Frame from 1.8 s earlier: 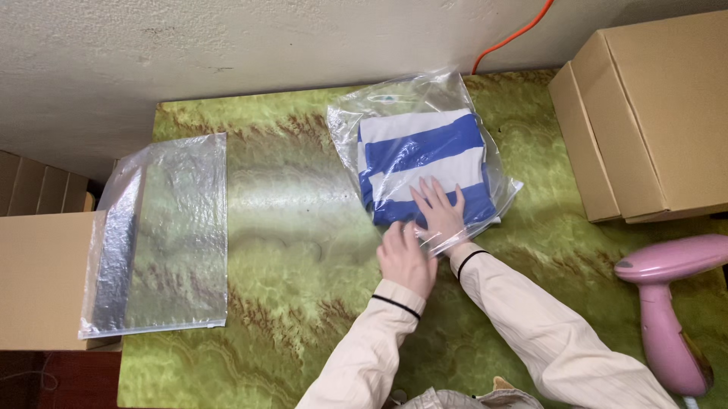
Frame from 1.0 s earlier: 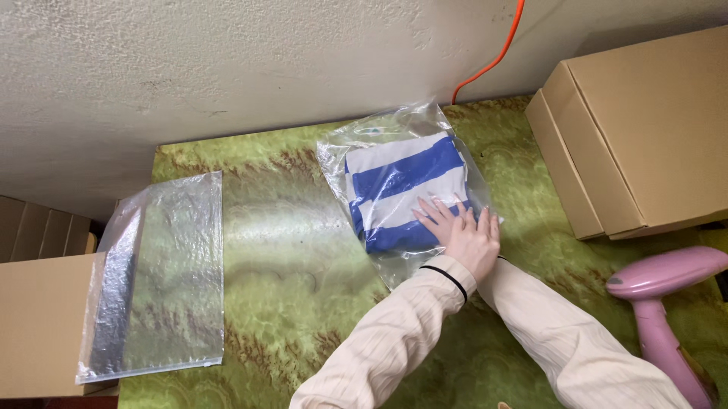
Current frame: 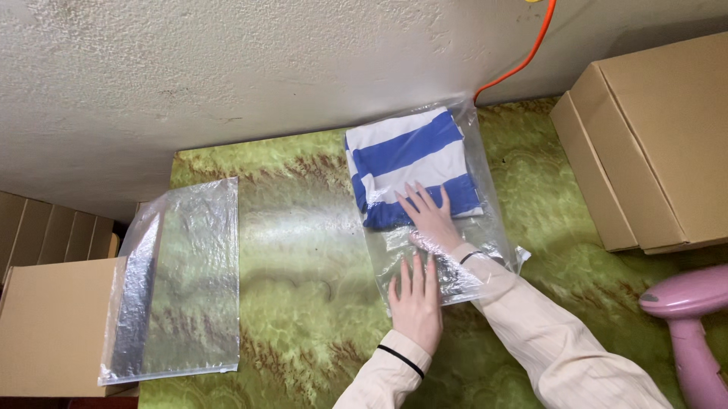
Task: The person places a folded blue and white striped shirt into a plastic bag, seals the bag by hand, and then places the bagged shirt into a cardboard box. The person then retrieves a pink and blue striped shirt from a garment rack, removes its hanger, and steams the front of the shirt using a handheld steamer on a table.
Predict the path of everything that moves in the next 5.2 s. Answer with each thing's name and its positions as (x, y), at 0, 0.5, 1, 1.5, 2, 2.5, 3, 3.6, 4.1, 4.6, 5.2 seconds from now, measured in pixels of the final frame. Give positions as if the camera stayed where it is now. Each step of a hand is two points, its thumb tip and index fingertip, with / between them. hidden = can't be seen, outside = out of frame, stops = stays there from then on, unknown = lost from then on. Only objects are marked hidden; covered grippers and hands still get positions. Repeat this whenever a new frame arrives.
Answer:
blue and white striped shirt: (412, 167) (408, 164) (416, 178) (440, 260) (446, 286) (432, 266) (431, 262) (432, 256) (437, 253) (441, 257) (435, 209)
clear plastic zip bag: (430, 202) (423, 204) (435, 216) (457, 298) (459, 323) (443, 307) (445, 306) (448, 299) (448, 296) (449, 299) (443, 246)
left hand: (431, 289)/(429, 258) (429, 294)/(421, 273) (390, 310)/(389, 285) outside/(406, 380) (423, 326)/(411, 304) (412, 307)/(398, 280) (415, 263)/(400, 235) (405, 235)/(390, 207) (430, 279)/(419, 248) (431, 315)/(414, 278) (442, 281)/(424, 245)
right hand: (407, 239)/(396, 190) (390, 219)/(382, 182) (480, 282)/(501, 242) outside (484, 313)/(482, 285) (452, 285)/(460, 255) (437, 240)/(447, 208) (439, 219)/(452, 189) (441, 257)/(447, 228) (472, 294)/(486, 260) (472, 240)/(485, 210)

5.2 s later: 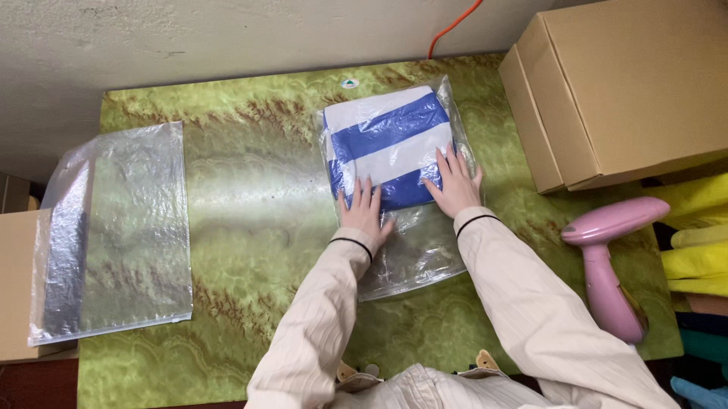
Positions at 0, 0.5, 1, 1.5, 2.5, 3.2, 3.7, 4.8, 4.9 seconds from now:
blue and white striped shirt: (390, 148) (398, 159) (398, 159) (398, 152) (393, 144) (394, 149) (390, 149) (406, 161) (406, 161)
clear plastic zip bag: (397, 187) (409, 188) (410, 197) (411, 186) (410, 183) (412, 188) (403, 188) (416, 193) (415, 194)
left hand: (396, 219)/(380, 186) (394, 284)/(393, 255) (398, 270)/(391, 246) (420, 268)/(414, 243) (336, 188)/(327, 174) (350, 197)/(331, 176) (387, 230)/(373, 197) (495, 245)/(504, 227) (514, 242)/(521, 230)
right hand: (424, 180)/(437, 152) (464, 290)/(461, 283) (403, 276)/(396, 248) (342, 192)/(350, 167) (341, 199)/(343, 165) (393, 205)/(403, 177) (470, 278)/(468, 263) (513, 246)/(509, 252) (513, 248)/(509, 253)

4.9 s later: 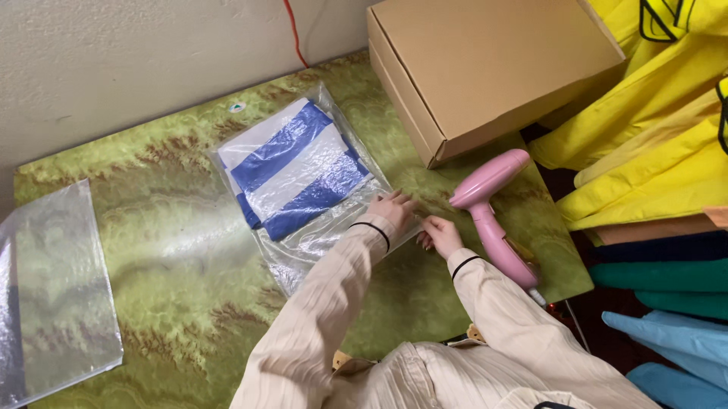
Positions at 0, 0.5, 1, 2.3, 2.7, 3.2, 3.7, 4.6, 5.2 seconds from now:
clear plastic zip bag: (314, 194) (308, 189) (309, 185) (312, 193) (312, 204) (313, 207) (315, 209) (307, 208) (320, 207)
left hand: (413, 216)/(418, 204) (419, 222)/(416, 219) (420, 226)/(416, 223) (419, 237)/(411, 246) (408, 245)/(423, 264) (408, 255)/(419, 271) (409, 249)/(416, 264) (397, 254)/(404, 267) (309, 309)/(318, 320)
right hand: (421, 222)/(419, 228) (418, 232)/(416, 233) (419, 233)/(417, 231) (417, 227)/(417, 235) (414, 246)/(419, 259) (410, 252)/(418, 264) (408, 256)/(416, 268) (400, 258)/(412, 272) (427, 239)/(441, 253)

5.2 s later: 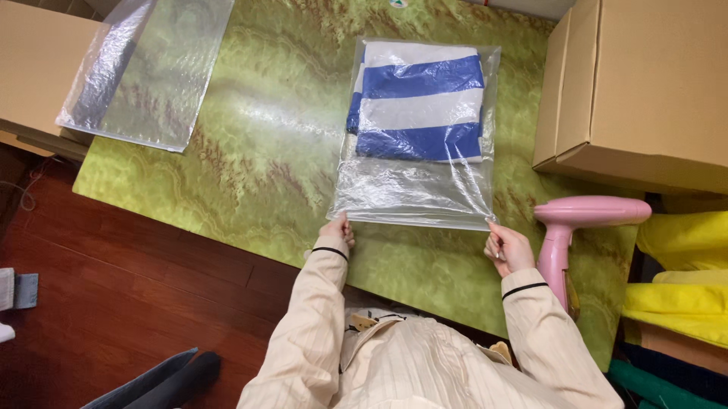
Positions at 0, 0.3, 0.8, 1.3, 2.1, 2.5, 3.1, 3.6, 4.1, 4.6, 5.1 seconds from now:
blue and white striped shirt: (419, 102) (419, 104) (420, 108) (420, 108) (421, 101) (422, 100) (422, 100) (422, 101) (430, 103) (405, 174) (406, 172)
clear plastic zip bag: (417, 134) (418, 137) (425, 130) (420, 108) (424, 101) (423, 100) (422, 100) (424, 102) (430, 105) (405, 173) (406, 172)
left hand: (346, 213)/(348, 226) (337, 214)/(339, 228) (337, 199)/(340, 215) (361, 115)/(369, 117) (381, 135)/(380, 108) (395, 146)/(391, 113) (355, 182)/(370, 142) (358, 148)/(371, 133) (344, 80)/(356, 75) (360, 126)/(344, 108) (381, 150)/(374, 121)
right hand: (491, 223)/(495, 243) (493, 226)/(500, 249) (516, 202)/(525, 231) (491, 114)/(482, 115) (431, 122)/(445, 96) (440, 117)/(460, 95) (452, 177)/(456, 137) (470, 159)/(464, 132) (515, 105)/(513, 111) (452, 119)/(477, 99) (446, 141)/(468, 122)

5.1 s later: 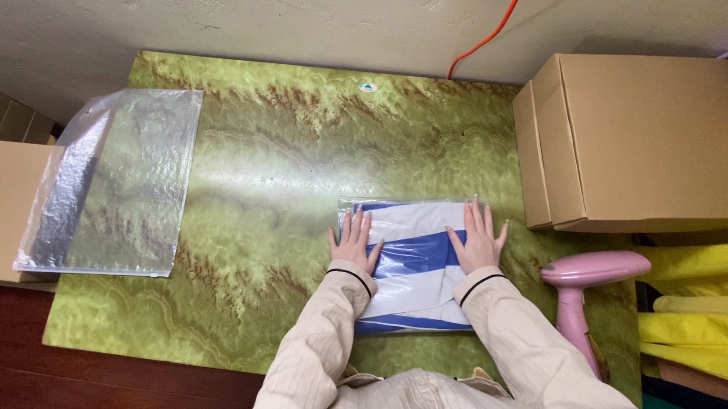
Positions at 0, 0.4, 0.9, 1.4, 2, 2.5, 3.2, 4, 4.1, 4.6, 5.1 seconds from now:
blue and white striped shirt: (414, 265) (417, 265) (420, 264) (412, 263) (338, 247) (256, 202) (223, 194) stops
clear plastic zip bag: (414, 265) (417, 265) (422, 264) (414, 263) (341, 247) (258, 203) (224, 194) stops
brown cardboard box: (646, 139) (646, 139) (646, 139) (646, 139) (646, 139) (646, 139) (646, 139) (659, 149) (655, 148) (651, 155) (639, 179)
left hand: (383, 243)/(370, 215) (394, 256)/(373, 228) (355, 276)/(327, 260) (356, 305)/(344, 306) (279, 276)/(271, 276) (188, 224)/(182, 228) (403, 187)/(399, 187) (587, 196)/(534, 189) (588, 194)/(530, 188) (541, 182)/(505, 186) (497, 200)/(480, 203)
right hand: (447, 228)/(464, 205) (437, 243)/(455, 215) (468, 259)/(498, 244) (460, 256)/(475, 253) (375, 247)/(390, 239) (288, 199)/(304, 194) (520, 201)/(531, 191) outside outside outside outside

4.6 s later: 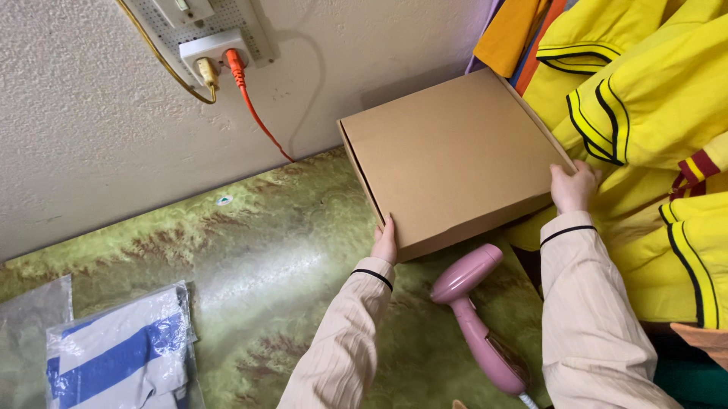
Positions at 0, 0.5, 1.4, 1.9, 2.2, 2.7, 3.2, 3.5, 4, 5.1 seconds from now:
brown cardboard box: (455, 159) (421, 191) (295, 273) (297, 274) (289, 284) (283, 289) (255, 293) (255, 312) (264, 336) (230, 306)
left hand: (393, 215)/(379, 226) (335, 264)/(340, 264) (207, 360)/(212, 353) (214, 365)/(219, 372) (212, 363)/(219, 376) outside/(175, 390) outside/(150, 389) (64, 408)/(88, 398) (145, 363)/(106, 348) (144, 307)/(117, 289)
right hand: (550, 165)/(573, 163) (527, 198)/(545, 183) (365, 309)/(382, 291) (362, 311)/(385, 307) (349, 322)/(375, 318) (364, 327)/(385, 321) (355, 346)/(370, 286) (341, 285)/(377, 255) (358, 229)/(367, 209) (281, 223)/(305, 186)

